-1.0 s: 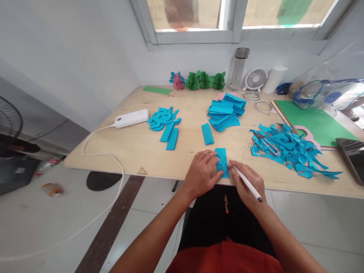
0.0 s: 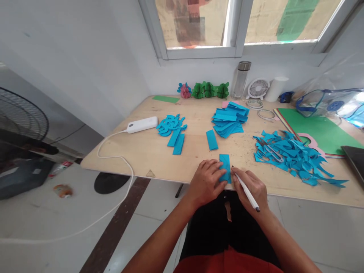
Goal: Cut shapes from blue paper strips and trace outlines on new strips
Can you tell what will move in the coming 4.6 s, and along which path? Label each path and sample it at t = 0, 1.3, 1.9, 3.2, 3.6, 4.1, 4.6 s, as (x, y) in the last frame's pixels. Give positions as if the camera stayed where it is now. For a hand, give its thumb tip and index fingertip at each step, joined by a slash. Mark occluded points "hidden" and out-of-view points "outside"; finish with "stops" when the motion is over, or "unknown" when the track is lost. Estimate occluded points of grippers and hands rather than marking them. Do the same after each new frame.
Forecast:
white pen: (246, 190) (235, 182) stops
left hand: (226, 182)/(227, 173) (222, 182)/(223, 165) stops
right hand: (234, 178)/(231, 170) (227, 172)/(222, 162) stops

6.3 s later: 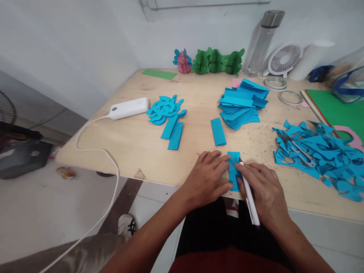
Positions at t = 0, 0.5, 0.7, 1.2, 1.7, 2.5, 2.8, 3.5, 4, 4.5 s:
left hand: (232, 186)/(231, 169) (232, 189)/(231, 171) (232, 189)/(231, 172) (232, 189)/(232, 171) (228, 190)/(231, 172) (225, 191)/(229, 171) stops

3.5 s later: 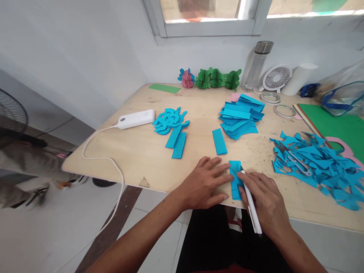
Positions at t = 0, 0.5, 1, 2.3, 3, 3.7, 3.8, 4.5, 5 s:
white pen: (251, 202) (250, 201) (250, 201) (249, 202) (249, 203) (263, 200) (269, 194) (260, 179) (258, 180)
right hand: (243, 187)/(236, 174) (243, 187)/(237, 174) (243, 187)/(238, 174) (242, 188)/(235, 176) (241, 188)/(234, 176) (246, 183)/(239, 172) (246, 181)/(239, 171) (236, 170)/(234, 171) (236, 171)/(233, 172)

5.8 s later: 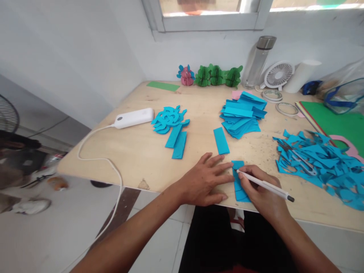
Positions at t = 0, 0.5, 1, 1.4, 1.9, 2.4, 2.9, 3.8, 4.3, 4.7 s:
white pen: (266, 185) (269, 189) (270, 191) (271, 192) (268, 192) (267, 193) (267, 194) (275, 181) (270, 180) (269, 180)

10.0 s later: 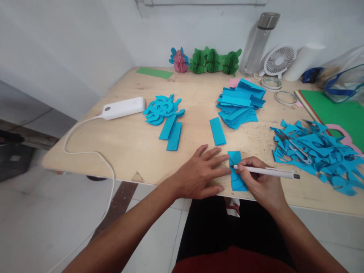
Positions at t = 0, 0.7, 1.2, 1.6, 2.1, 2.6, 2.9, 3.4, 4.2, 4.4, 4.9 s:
white pen: (266, 171) (268, 173) (270, 173) (270, 173) (267, 173) (263, 171) (275, 186) (261, 208) (261, 209) (259, 209) (263, 209)
right hand: (239, 166)/(238, 169) (241, 166)/(240, 171) (242, 167)/(241, 170) (242, 166)/(241, 169) (240, 164)/(239, 166) (238, 162)/(237, 163) (248, 171)/(243, 163) (245, 183)/(237, 172) stops

